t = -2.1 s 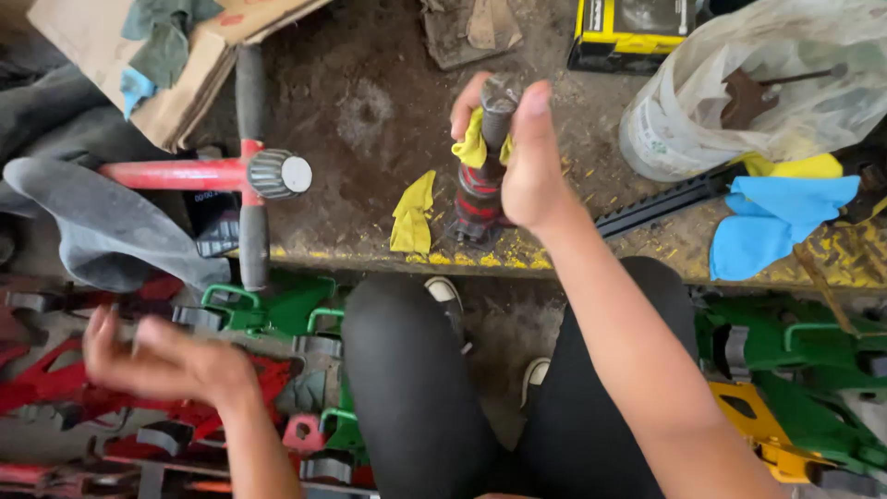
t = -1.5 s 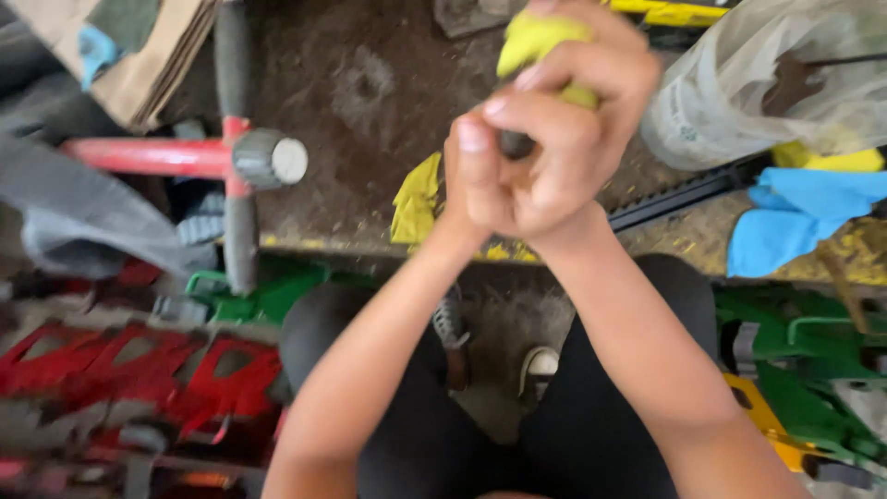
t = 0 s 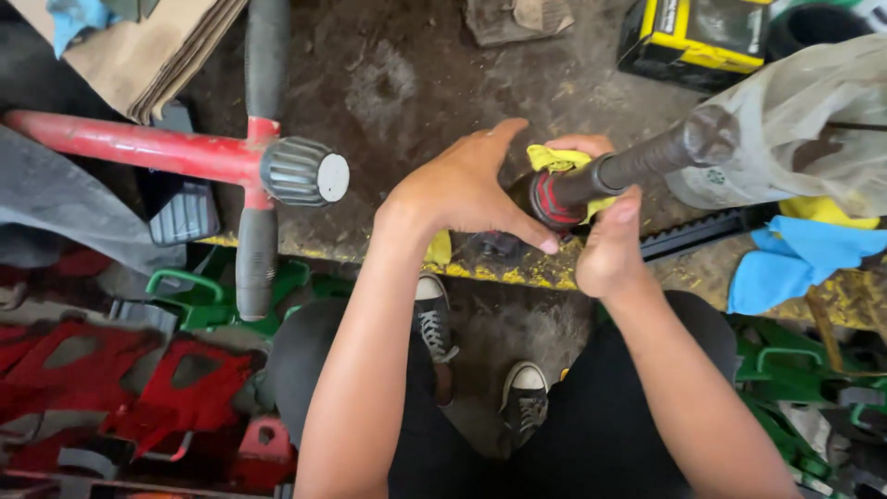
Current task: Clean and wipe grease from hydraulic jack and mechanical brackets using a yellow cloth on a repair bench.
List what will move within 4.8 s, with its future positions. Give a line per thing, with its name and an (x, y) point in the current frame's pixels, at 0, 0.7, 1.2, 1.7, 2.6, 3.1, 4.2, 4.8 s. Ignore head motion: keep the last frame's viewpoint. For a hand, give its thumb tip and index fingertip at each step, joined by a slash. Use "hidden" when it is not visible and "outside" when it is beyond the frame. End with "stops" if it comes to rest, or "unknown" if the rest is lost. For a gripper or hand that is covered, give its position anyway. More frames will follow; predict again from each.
red hydraulic bottle jack: (568, 191) (554, 192) (549, 191) (545, 193) (545, 183) (539, 195) (519, 187) (493, 201)
crumpled yellow cloth: (561, 161) (569, 154) (575, 224) (565, 237) (566, 231) (663, 252) (541, 150) (563, 161)
left hand: (543, 253)/(513, 118) (537, 251)/(511, 121) (538, 249)/(517, 124) (545, 251)/(541, 160) (537, 247)/(551, 179) (546, 258)/(548, 185) (488, 166)/(502, 154) (443, 147)/(483, 148)
right hand: (646, 211)/(552, 151) (592, 196)/(573, 167) (585, 249)/(578, 206) (580, 261)/(576, 198) (548, 272)/(580, 195) (671, 257)/(653, 237) (575, 114)/(554, 140) (595, 125)/(573, 144)

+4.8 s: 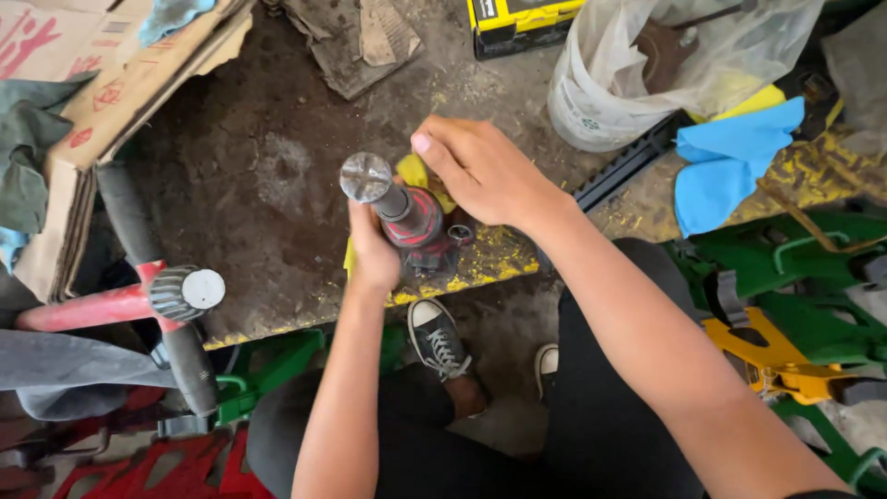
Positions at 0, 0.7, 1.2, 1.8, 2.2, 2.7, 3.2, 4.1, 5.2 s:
red hydraulic bottle jack: (410, 218) (390, 217) (397, 218) (398, 215) (396, 216) (403, 212) (390, 205) (392, 205) (413, 217)
crumpled yellow cloth: (417, 175) (356, 159) (415, 148) (404, 162) (410, 156) (376, 172) (434, 175) (409, 157) (366, 214)
folded yellow cloth: (349, 255) (349, 255) (349, 255) (370, 249) hidden hidden hidden hidden hidden
left hand: (345, 191)/(388, 172) (362, 184)/(345, 141) (319, 172)/(329, 143) (355, 216)/(342, 206) (366, 182)/(363, 147) (342, 176)/(364, 146) (435, 197)/(391, 156) (437, 195)/(409, 146) (437, 226)/(371, 209)
right hand: (418, 137)/(428, 151) (376, 167)/(361, 149) (418, 146)/(406, 134) (392, 160)/(409, 156) (392, 152)/(358, 137) (401, 165)/(374, 162) (447, 200)/(418, 171) (430, 181)/(398, 128) (476, 119)/(463, 132)

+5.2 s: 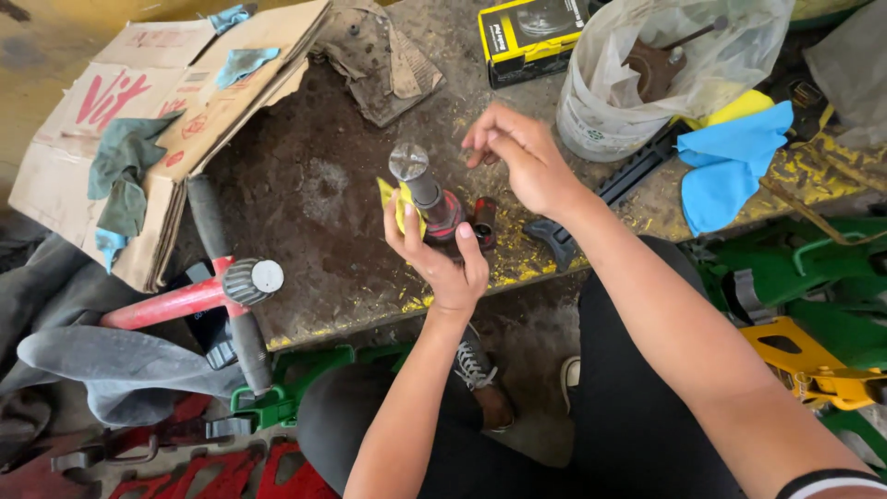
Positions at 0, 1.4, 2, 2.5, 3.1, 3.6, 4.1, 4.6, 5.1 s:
crumpled yellow cloth: (401, 209) (449, 193) (392, 230) (429, 266) (434, 262) (446, 272) (414, 239) (442, 174) (399, 197)
left hand: (459, 220)/(405, 204) (381, 216)/(431, 201) (410, 227)/(417, 211) (421, 275)/(421, 257) (437, 264)/(413, 252) (473, 276)/(434, 267) (429, 252)/(405, 237) (401, 177)/(424, 171) (343, 161)/(396, 144)
right hand: (488, 132)/(478, 144) (506, 137)/(471, 154) (470, 141)/(464, 160) (454, 156)/(460, 169) (452, 164)/(455, 177) (447, 175)/(454, 187) (448, 177)/(461, 186) (449, 182)/(447, 175) (436, 180)/(420, 193)

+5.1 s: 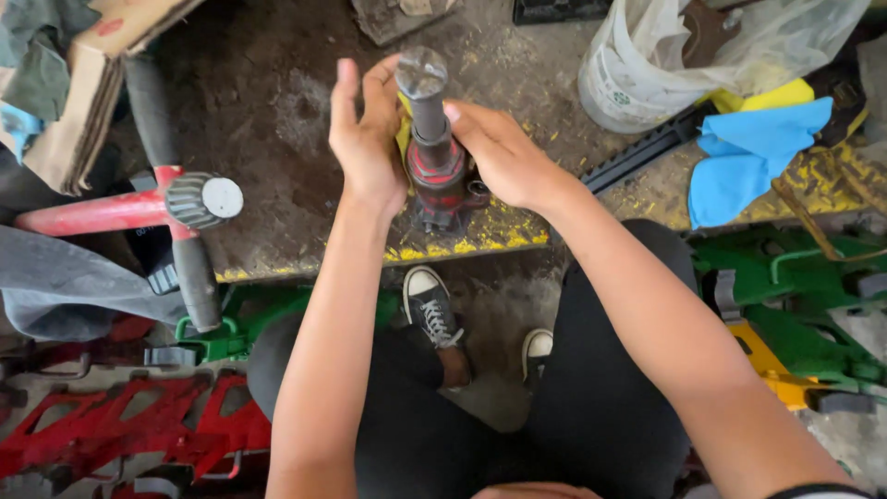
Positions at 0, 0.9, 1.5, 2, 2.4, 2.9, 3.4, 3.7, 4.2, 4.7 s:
red hydraulic bottle jack: (435, 161) (452, 145) (443, 151) (449, 166) (441, 170) (425, 180) (406, 182) (406, 180) (416, 178) (314, 155)
crumpled yellow cloth: (405, 128) (513, 112) (504, 134) (523, 136) (536, 127) (444, 139) (454, 140) (479, 135) (505, 112) (505, 145)
left hand: (342, 69)/(410, 61) (439, 149)/(447, 81) (486, 133)/(439, 105) (496, 169)/(435, 130) (495, 162)/(448, 143) (469, 184)/(385, 140) (461, 193)/(391, 139) (457, 192)/(384, 144) (475, 179)/(420, 143) (247, 147)/(371, 115)
right hand: (453, 112)/(429, 128) (499, 130)/(496, 94) (496, 153)/(490, 116) (507, 151)/(500, 128) (538, 116)/(517, 110) (472, 138)/(466, 132) (467, 144)/(464, 153) (481, 158)/(479, 130) (514, 143)/(498, 106) (515, 163)/(500, 104)

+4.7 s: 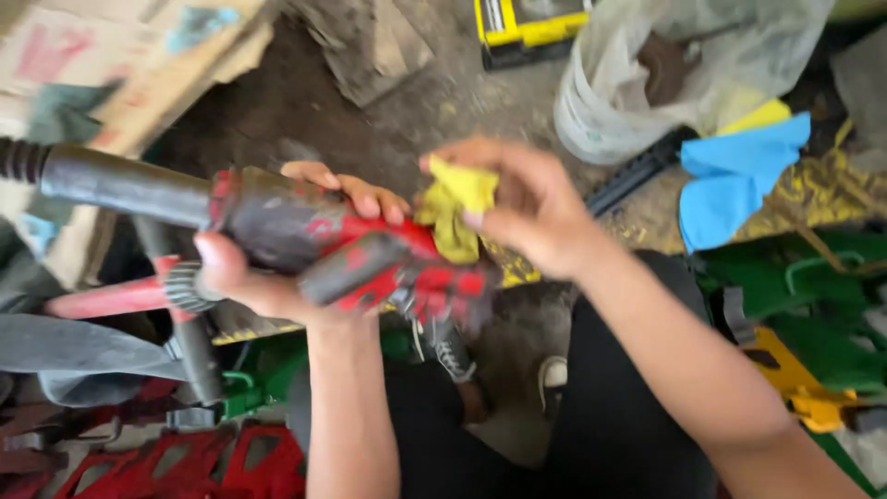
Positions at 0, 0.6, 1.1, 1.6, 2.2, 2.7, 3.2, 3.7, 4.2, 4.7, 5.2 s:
red hydraulic bottle jack: (284, 225) (243, 241) (216, 263) (214, 238) (216, 267) (237, 256) (242, 249) (283, 202) (303, 191) (291, 190) (316, 189)
crumpled yellow cloth: (456, 205) (383, 425) (401, 424) (432, 327) (417, 278) (433, 303) (427, 346) (541, 191) (490, 254) (461, 327) (481, 308)
left hand: (202, 251)/(322, 195) (139, 270)/(288, 196) (130, 307)/(242, 232) (134, 249)/(217, 205) (131, 293)/(245, 222) (141, 301)/(272, 195) (144, 290)/(269, 175) (181, 213)/(294, 116) (212, 193)/(298, 118) (210, 195)/(293, 128) (237, 189)/(315, 132)
right hand: (468, 220)/(445, 169) (415, 394)/(372, 367) (452, 463)/(369, 441) (408, 337)/(410, 266) (440, 282)/(408, 246) (466, 298)/(421, 280) (457, 348)/(417, 338) (554, 204)/(581, 173) (472, 276)/(508, 265) (469, 320)/(469, 333) (473, 323)/(472, 325)

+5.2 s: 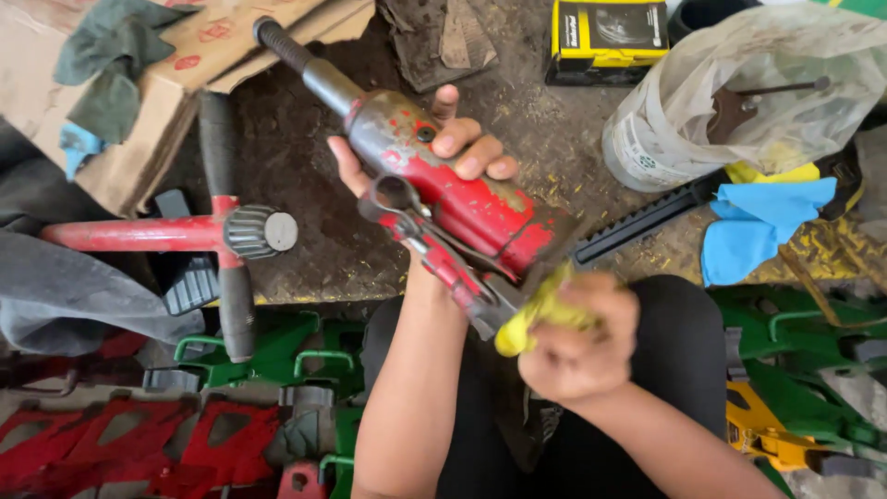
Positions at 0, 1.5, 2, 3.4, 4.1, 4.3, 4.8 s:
red hydraulic bottle jack: (419, 164) (401, 177) (410, 168) (389, 155) (413, 168) (414, 167) (421, 175)
crumpled yellow cloth: (543, 313) (643, 195) (523, 247) (563, 252) (517, 246) (517, 247) (521, 258)
left hand: (330, 147)/(445, 106) (421, 159)/(397, 136) (442, 138)/(403, 132) (410, 116)/(386, 116) (440, 125)/(401, 140) (443, 126)/(407, 141) (437, 131)/(399, 150)
right hand: (531, 327)/(535, 329) (632, 210)/(661, 211) (519, 264)/(522, 236) (561, 254)/(553, 226) (515, 265)/(513, 236) (514, 270)/(513, 242) (513, 278)/(515, 256)

